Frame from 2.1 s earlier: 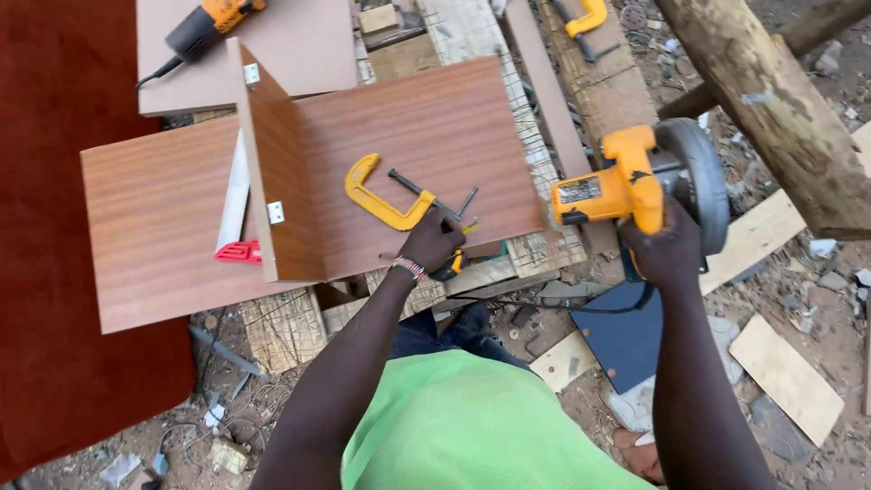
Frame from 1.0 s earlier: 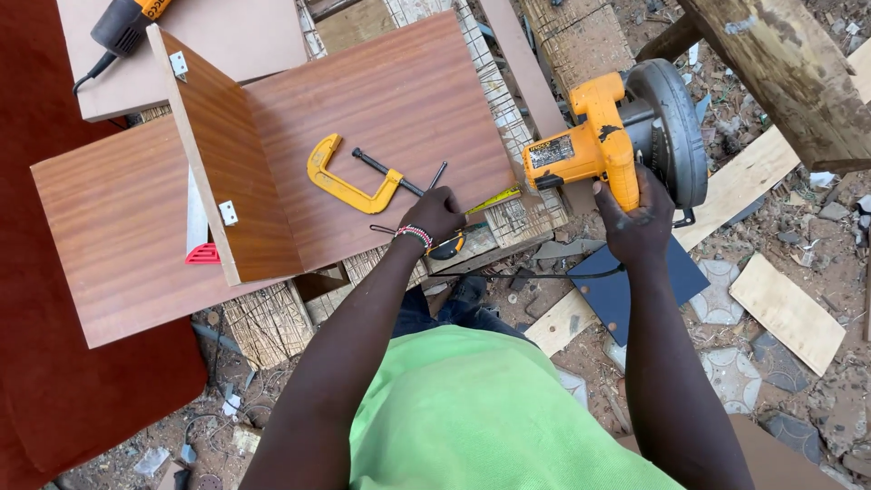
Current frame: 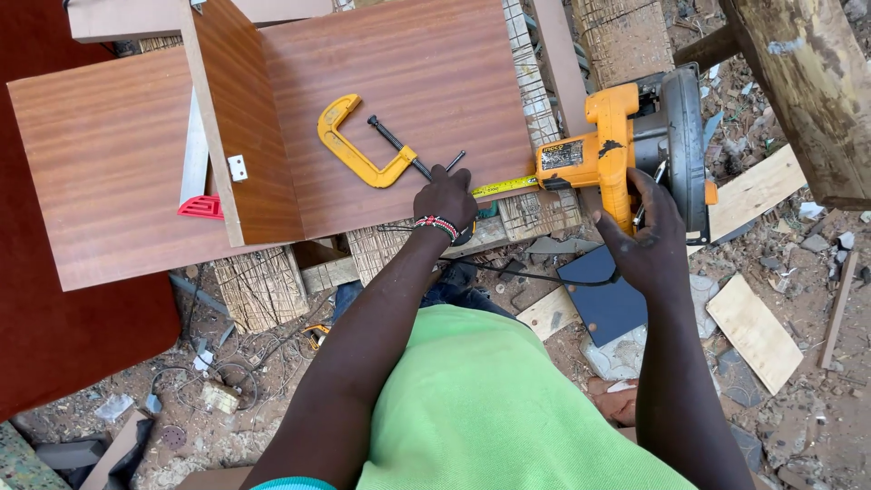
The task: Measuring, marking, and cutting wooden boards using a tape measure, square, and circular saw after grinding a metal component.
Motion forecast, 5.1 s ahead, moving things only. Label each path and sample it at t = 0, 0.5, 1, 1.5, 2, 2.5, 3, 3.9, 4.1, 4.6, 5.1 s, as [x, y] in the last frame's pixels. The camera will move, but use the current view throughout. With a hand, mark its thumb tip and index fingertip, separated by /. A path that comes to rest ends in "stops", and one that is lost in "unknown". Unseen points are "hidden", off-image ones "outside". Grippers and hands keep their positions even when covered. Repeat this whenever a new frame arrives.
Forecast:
black and yellow tape measure: [464, 231] [463, 232] [466, 232] [465, 234] [464, 234] [463, 235] [463, 236] [462, 236] [463, 234] [458, 235] [441, 251]
short pencil: [659, 174] hidden hidden hidden [507, 191] [503, 192] [503, 193] [502, 193] [502, 191] [520, 191] [596, 186]
left hand: [468, 195]/[466, 190] [469, 196]/[468, 187] [469, 197]/[468, 188] [467, 198]/[466, 190] [469, 197]/[468, 188] [468, 198]/[468, 188] [468, 197]/[468, 187] [468, 196]/[469, 185] [469, 197]/[468, 185] [465, 199]/[468, 192] [459, 216]/[468, 206]
right hand: [595, 212]/[633, 166] [604, 186]/[625, 181] [596, 187]/[616, 170] [591, 196]/[625, 160] [494, 184]/[483, 180] [486, 198]/[483, 191] [488, 199]/[483, 193] [487, 198]/[481, 192] [487, 198]/[481, 193] [502, 200]/[496, 193] [569, 189]/[566, 188]

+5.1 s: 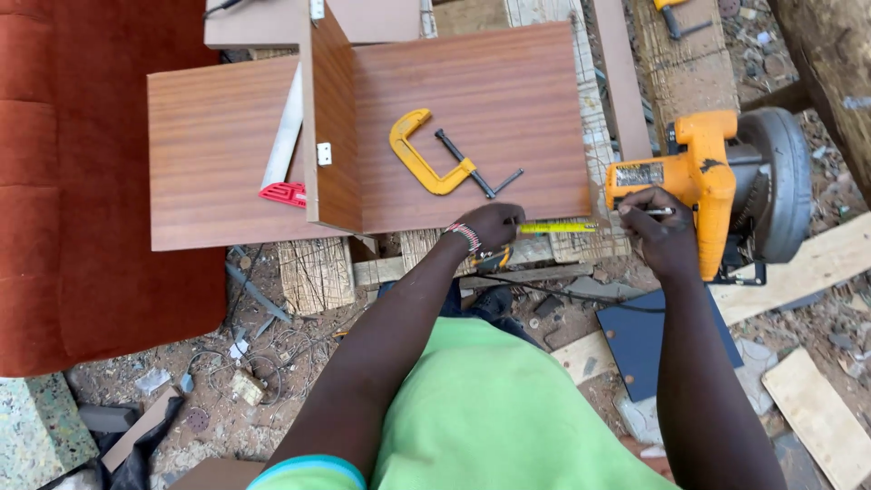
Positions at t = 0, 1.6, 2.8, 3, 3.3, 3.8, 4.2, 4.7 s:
black and yellow tape measure: [491, 257] [382, 187] stops
try square with red handle: [284, 146] [287, 151] [262, 106] [493, 129] [522, 174] stops
short pencil: [655, 211] hidden [520, 217] [542, 246] [574, 288] [570, 293] [577, 253] [553, 227]
left hand: [513, 227]/[522, 220] [295, 172]/[258, 193] [329, 172]/[243, 85] [498, 213]/[497, 141] [526, 244]/[528, 198] [511, 250]/[525, 203] stops
right hand: [627, 212]/[623, 210] [551, 218]/[538, 214] [502, 231]/[504, 202] [536, 247]/[541, 225] [561, 284]/[562, 262] [562, 291]/[559, 268] [577, 248]/[571, 222] [557, 230]/[553, 225]

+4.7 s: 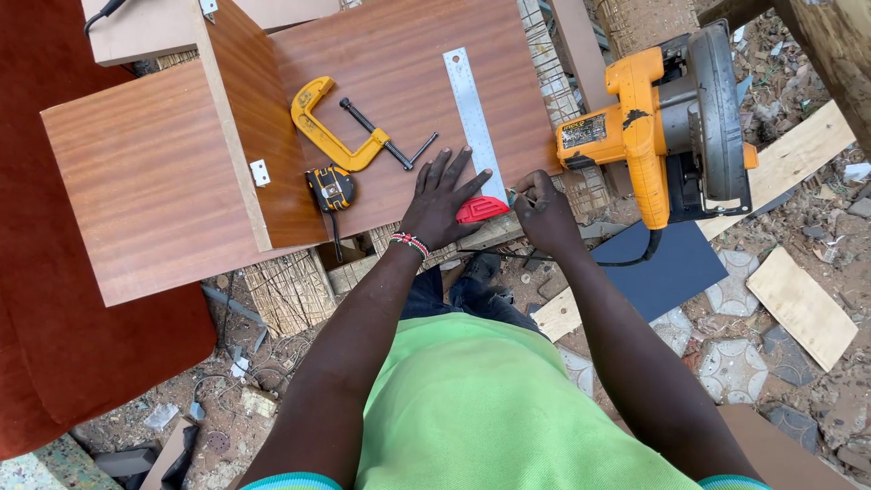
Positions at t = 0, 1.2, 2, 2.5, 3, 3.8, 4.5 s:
try square with red handle: [475, 139] [473, 133] [453, 127] [452, 125] [455, 123] [454, 125] [460, 136]
short pencil: [519, 193] [521, 190] [468, 57] [496, 119] [525, 186] [473, 50] [561, 280]
left hand: [483, 224]/[491, 171] [481, 222]/[490, 170] [480, 225]/[489, 171] [478, 226]/[489, 170] [481, 219]/[489, 168] [479, 227]/[488, 170] [470, 225]/[483, 188]
right hand: [524, 196]/[519, 191] [516, 188]/[509, 185] [476, 52]/[475, 53] [490, 90]/[486, 83] [528, 188]/[524, 188] [479, 52]/[478, 51] [556, 288]/[549, 288]

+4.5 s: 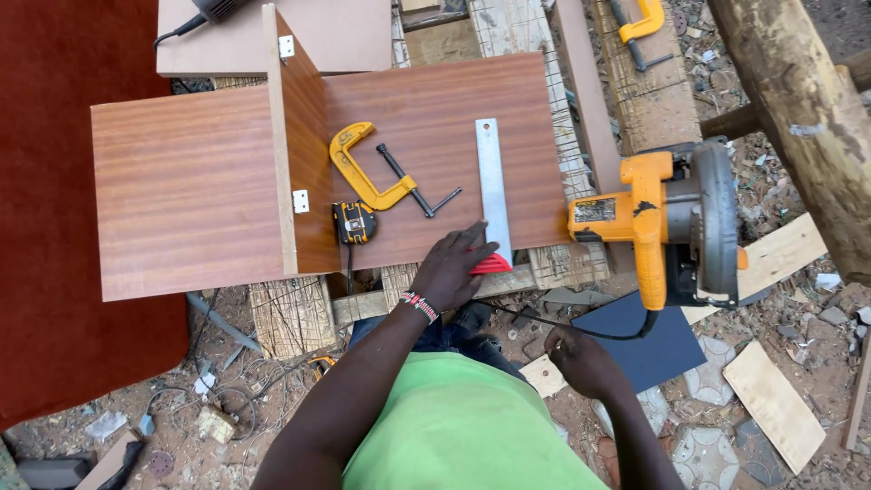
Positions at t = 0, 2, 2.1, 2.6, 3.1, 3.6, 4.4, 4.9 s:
try square with red handle: [493, 201] hidden hidden hidden hidden [511, 171] stops
short pencil: [558, 344] [342, 337] [260, 386] outside outside [166, 419] [313, 470] [238, 478]
left hand: [479, 279]/[497, 246] outside outside outside outside outside [287, 456]/[311, 448] [231, 458]/[259, 460]
right hand: [552, 352]/[546, 350] [342, 342]/[337, 335] [253, 397]/[259, 386] outside outside [160, 432]/[160, 422] [298, 468]/[297, 473] [245, 489]/[262, 476]

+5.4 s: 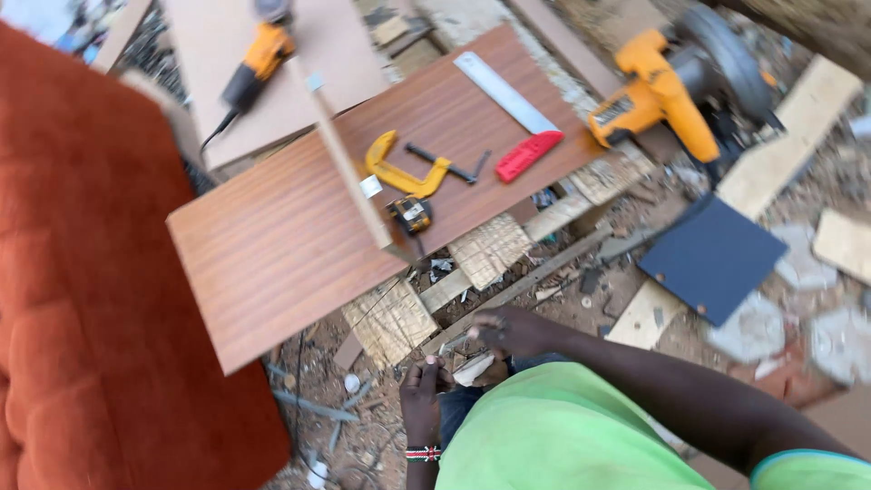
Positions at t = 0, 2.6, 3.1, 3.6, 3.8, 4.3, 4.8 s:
right hand: [474, 333]/[486, 344] outside outside outside outside outside outside

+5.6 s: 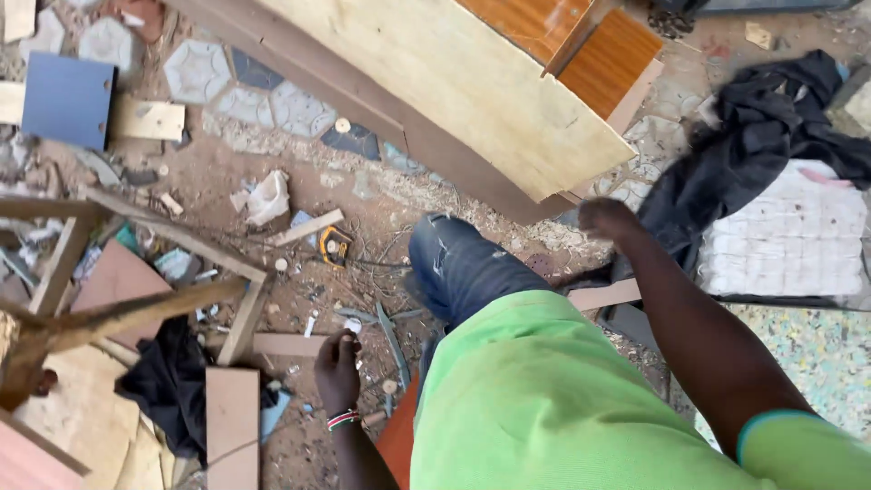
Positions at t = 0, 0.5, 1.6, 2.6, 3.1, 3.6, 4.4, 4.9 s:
small brown laminated board: [611, 63] [611, 63] [619, 82] hidden hidden outside outside outside
left hand: [345, 338]/[353, 333] [429, 364]/[430, 360] [535, 375]/[534, 369] [378, 365]/[388, 360] [103, 484]/[112, 468] outside outside outside
right hand: [586, 236]/[580, 225] [518, 171]/[516, 157] [598, 135]/[603, 151] unknown

